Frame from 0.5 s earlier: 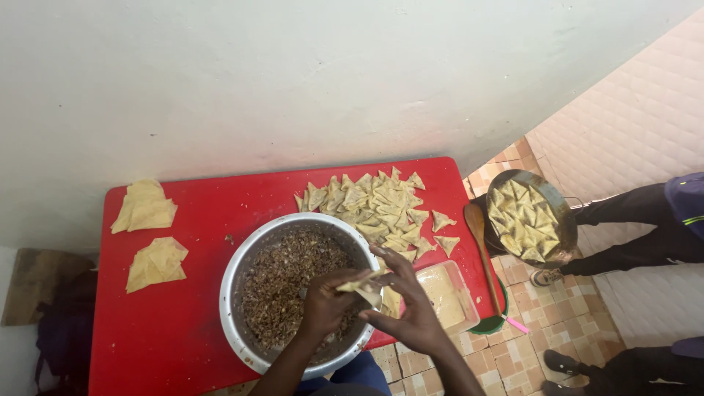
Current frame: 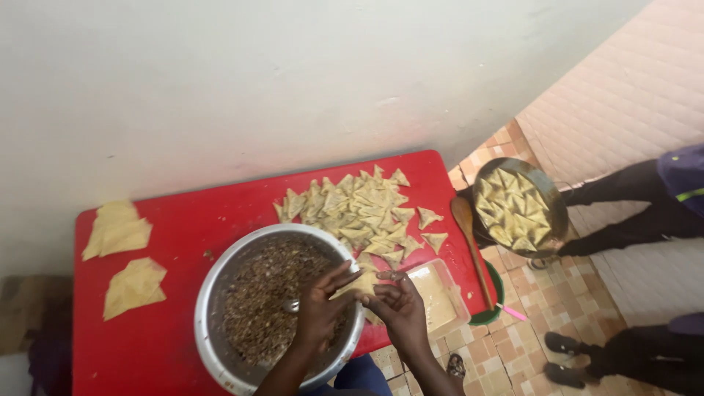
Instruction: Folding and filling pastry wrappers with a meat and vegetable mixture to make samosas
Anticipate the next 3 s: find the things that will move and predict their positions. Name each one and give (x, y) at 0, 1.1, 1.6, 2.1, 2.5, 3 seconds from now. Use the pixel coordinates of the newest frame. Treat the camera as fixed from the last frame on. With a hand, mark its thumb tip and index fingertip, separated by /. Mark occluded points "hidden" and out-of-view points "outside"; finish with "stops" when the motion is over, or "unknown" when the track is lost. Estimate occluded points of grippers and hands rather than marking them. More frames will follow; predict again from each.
filled triangular samosa: (361, 284) (379, 194) hidden hidden hidden hidden
folded pastry wrapper pocket: hidden (372, 290) (372, 290) (375, 247) (352, 296) (333, 289)
left hand: (357, 287)/(349, 262) (388, 189)/(391, 183) (288, 278)/(293, 272) (357, 319)/(361, 299) (346, 312)/(347, 281) (320, 301)/(311, 284)
right hand: (365, 300)/(382, 280) (417, 298)/(416, 289) (381, 302)/(377, 288) (388, 269)/(381, 258) (365, 288)/(367, 274) (347, 282)/(350, 266)

